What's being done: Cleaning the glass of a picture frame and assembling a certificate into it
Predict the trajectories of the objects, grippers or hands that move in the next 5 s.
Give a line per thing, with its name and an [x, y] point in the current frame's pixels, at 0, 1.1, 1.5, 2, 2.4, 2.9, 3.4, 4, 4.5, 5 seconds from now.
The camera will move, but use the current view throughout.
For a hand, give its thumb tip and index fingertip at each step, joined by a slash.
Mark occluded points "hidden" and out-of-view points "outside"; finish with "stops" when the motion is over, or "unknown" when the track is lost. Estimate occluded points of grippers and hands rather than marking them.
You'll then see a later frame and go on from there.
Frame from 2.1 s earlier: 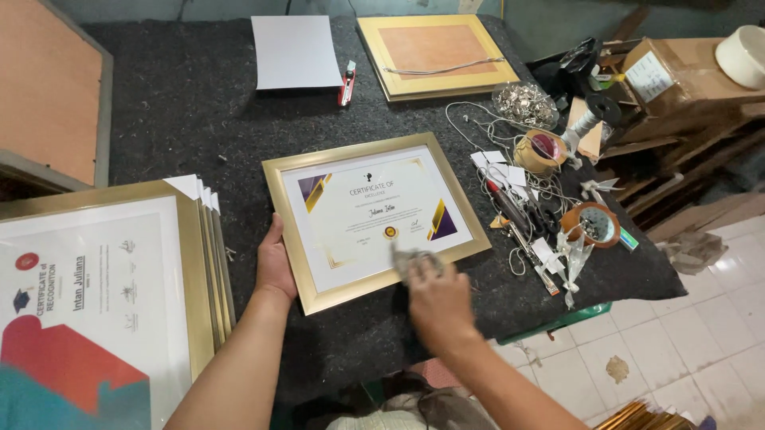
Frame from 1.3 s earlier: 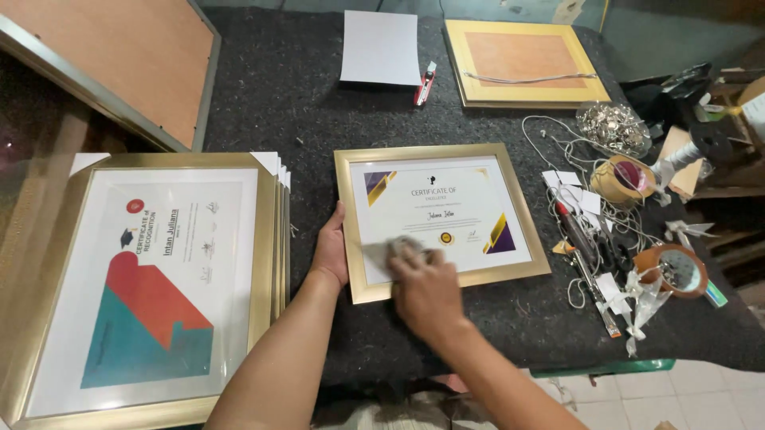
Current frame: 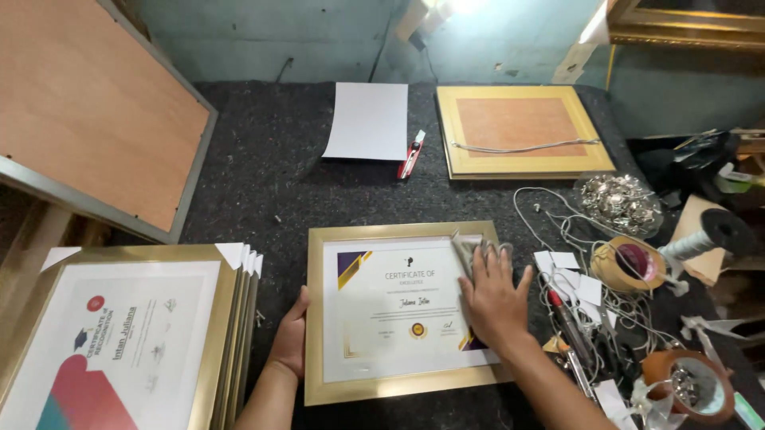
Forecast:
gold-framed certificate with purple corners: [409, 311] [411, 305] [411, 305] [411, 305] [411, 305] [410, 308] [426, 304] [439, 237] [457, 243] [461, 242]
grey wiping cloth: [478, 252] [645, 362] stops
small white paper corner piece: hidden hidden hidden hidden hidden hidden hidden hidden [607, 302] [634, 298]
left hand: [307, 288]/[347, 298] [425, 322]/[423, 297] [488, 320]/[486, 301] [415, 359]/[409, 337] [496, 321]/[484, 306] [447, 228]/[425, 210] [473, 228]/[457, 219] [587, 257]/[573, 230] [638, 280]/[613, 256] [644, 269]/[613, 246]
right hand: [462, 275]/[477, 247] outside [680, 314]/[659, 298] [578, 286]/[566, 247] [628, 264]/[630, 245] [583, 287]/[567, 270] [551, 319]/[540, 299] [549, 325]/[536, 293] [610, 330]/[606, 318] [630, 308]/[637, 301]

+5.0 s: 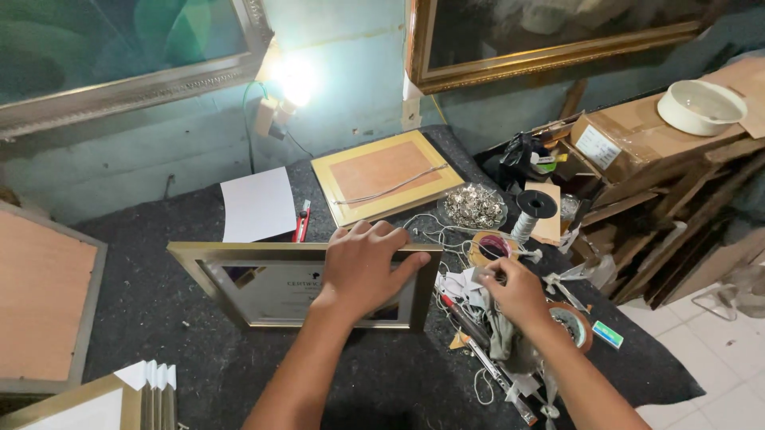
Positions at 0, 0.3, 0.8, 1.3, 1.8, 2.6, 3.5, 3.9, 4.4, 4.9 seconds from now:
gold-framed certificate with purple corners: [311, 284] [303, 291] [304, 285] [303, 281] [300, 281] [300, 278] [300, 279] [291, 309] [293, 358] [295, 371]
metal stapler with orange tips: [503, 382] [503, 382] [503, 382] [503, 382] [503, 382] [503, 382] [485, 325] [502, 350] [474, 352] [468, 381]
small white paper corner piece: [478, 277] [475, 272] [437, 254] [431, 250] [429, 251] [427, 246] [426, 242] [437, 303] [439, 394] [439, 420]
left hand: [423, 257]/[406, 248] [429, 259]/[426, 261] [432, 280]/[426, 246] [426, 257]/[423, 240] [426, 256]/[418, 241] [426, 249]/[435, 236] [425, 245]/[425, 241] [436, 314]/[434, 300] [432, 384]/[437, 378] [425, 402]/[430, 404]
right hand: [478, 286]/[482, 278] [488, 273]/[488, 261] [451, 264]/[455, 260] [443, 263]/[453, 251] [415, 295]/[445, 256] [435, 259]/[433, 251] [480, 301]/[471, 295] [485, 282]/[489, 316] [461, 373]/[446, 339] [449, 416]/[432, 362]

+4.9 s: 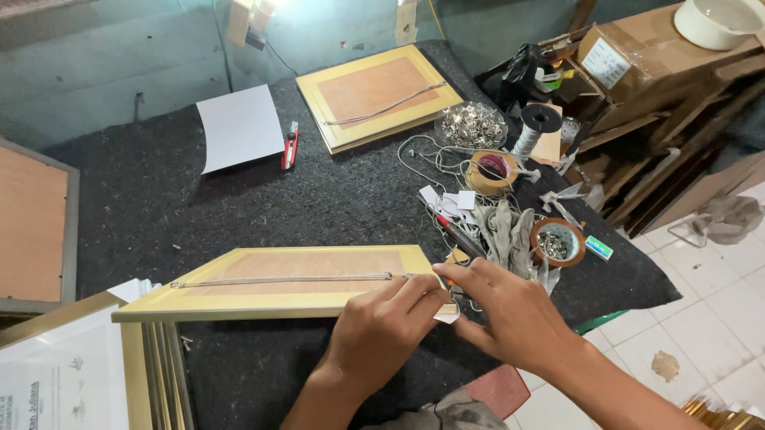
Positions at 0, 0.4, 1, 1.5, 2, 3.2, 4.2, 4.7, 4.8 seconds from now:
gold-framed certificate with purple corners: [296, 282] [295, 282] [270, 259] [286, 204] [282, 197] [282, 208] [311, 215] stops
metal stapler with orange tips: [466, 293] [461, 299] [462, 243] [474, 182] [448, 156] [436, 184] [470, 191] [477, 208] [485, 215]
small white paper corner piece: [447, 314] [443, 316] [430, 274] [431, 197] [428, 192] [426, 204] [429, 203] [433, 202] [433, 197]
left hand: [433, 299]/[439, 301] [431, 306]/[434, 303] [426, 280]/[425, 264] [432, 209]/[415, 199] [427, 197]/[410, 188] [423, 208]/[403, 197] [423, 205]/[413, 184] [428, 204]/[413, 170] [430, 208]/[421, 183]
right hand: [453, 317]/[437, 267] [445, 313]/[438, 279] [463, 267]/[441, 242] [461, 200]/[451, 189] [437, 201]/[430, 182] [438, 201]/[443, 199] [437, 193]/[449, 182] [427, 212]/[423, 190] [423, 206]/[427, 186]

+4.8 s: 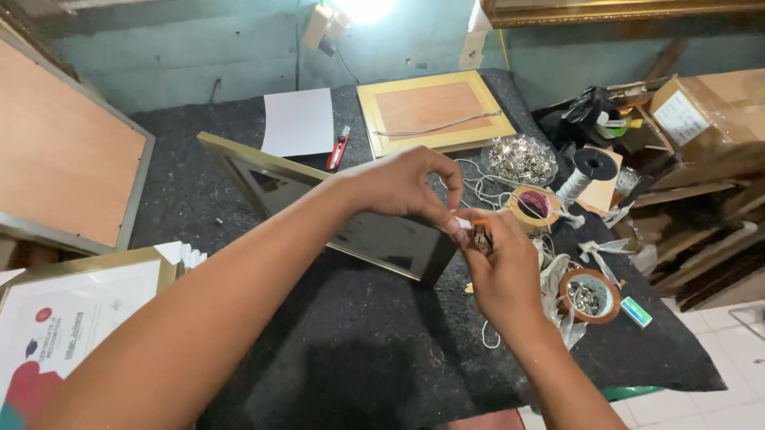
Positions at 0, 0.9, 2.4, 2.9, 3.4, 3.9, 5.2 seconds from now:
gold-framed certificate with purple corners: [347, 220] [313, 279] [306, 263] [332, 203] [391, 180] [435, 176] [313, 166]
metal stapler with orange tips: [482, 239] [504, 333] [445, 311] [489, 221] [537, 205] [592, 239] [525, 274]
small white paper corner piece: [461, 223] [437, 335] [431, 318] [459, 216] [518, 182] [570, 226] [377, 238]
left hand: [455, 233]/[452, 207] [432, 336]/[428, 325] [425, 324]/[422, 306] [416, 219]/[422, 198] [309, 147]/[243, 129] [415, 92]/[356, 94] [403, 87]/[367, 100]
right hand: [450, 230]/[458, 212] [472, 276]/[480, 313] [426, 329]/[423, 293] [456, 216]/[451, 204] [531, 179]/[525, 176] [587, 221]/[582, 219] [514, 265]/[509, 259]

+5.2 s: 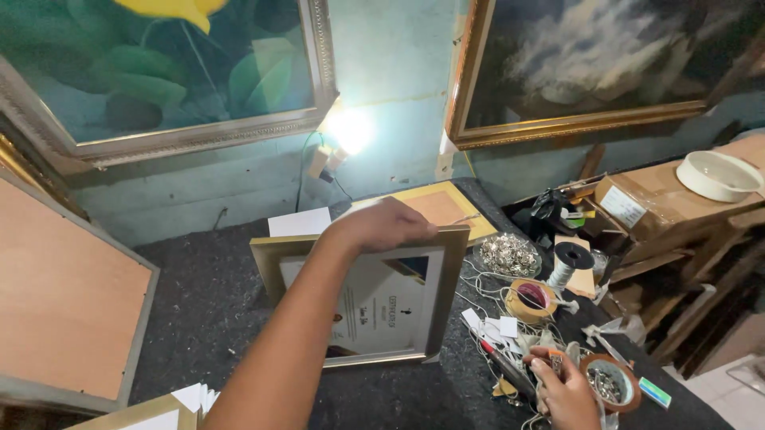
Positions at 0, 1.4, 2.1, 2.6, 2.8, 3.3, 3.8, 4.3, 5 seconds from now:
gold-framed certificate with purple corners: [365, 299] [366, 287] [367, 288] [369, 286] [371, 287] [371, 300] [367, 295] [365, 295] [364, 331]
metal stapler with orange tips: [550, 368] [519, 323] [529, 307] [549, 289] [522, 300] [490, 293] [485, 293] [467, 285] [495, 352]
small white paper corner piece: [432, 358] [438, 345] [437, 341] [439, 341] [443, 344] [444, 351] [441, 346] [438, 348] hidden
small white paper corner piece: [507, 326] [505, 324] [504, 314] [517, 276] [501, 250] [461, 247] [464, 242] [458, 238] [482, 288]
left hand: [435, 229]/[405, 240] [426, 217]/[413, 228] [436, 222]/[423, 227] [438, 246]/[427, 234] [455, 258]/[420, 237] [462, 264]/[442, 249] [460, 245]/[438, 243] [459, 243]/[430, 240] [476, 293]/[477, 279]
right hand: [537, 360]/[531, 354] [505, 330]/[502, 314] [512, 309]/[520, 311] [524, 282]/[531, 273] [510, 258]/[510, 254] [468, 254]/[479, 248] [470, 251]/[483, 249] [451, 278]/[479, 240] [485, 313]/[481, 298]

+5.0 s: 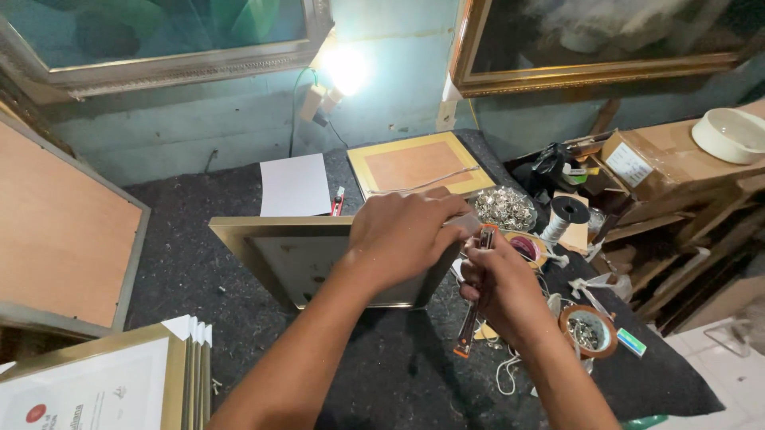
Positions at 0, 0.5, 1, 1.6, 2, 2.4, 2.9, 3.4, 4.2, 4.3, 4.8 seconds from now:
gold-framed certificate with purple corners: [341, 263] [332, 329] [338, 413] outside [324, 426] [306, 349] [344, 273] [353, 250] [361, 251] [361, 252] [344, 269]
metal stapler with orange tips: [475, 290] [527, 369] [507, 412] outside outside [514, 375] [508, 255] [499, 233] [482, 231] [483, 226] [500, 289]
small white paper corner piece: hidden hidden hidden hidden hidden hidden [426, 344] [421, 329] [418, 337] [418, 337] [419, 347]
small white paper corner piece: [465, 223] [478, 322] outside outside outside [447, 370] [453, 254] [452, 223] [461, 214] [462, 213] [458, 251]
left hand: [458, 228]/[461, 215] [476, 336]/[472, 314] outside outside outside [447, 384]/[449, 360] [444, 253]/[433, 246] [446, 218]/[439, 209] [459, 206]/[449, 192] [451, 208]/[450, 200] [450, 250]/[453, 229]
right hand: [468, 252]/[466, 237] [516, 302]/[522, 326] outside/[479, 384] outside/[468, 412] outside/[461, 410] [506, 315]/[501, 333] [467, 257]/[459, 237] [465, 220]/[462, 220] [454, 225]/[456, 197] [449, 217]/[452, 195] [466, 268]/[461, 238]

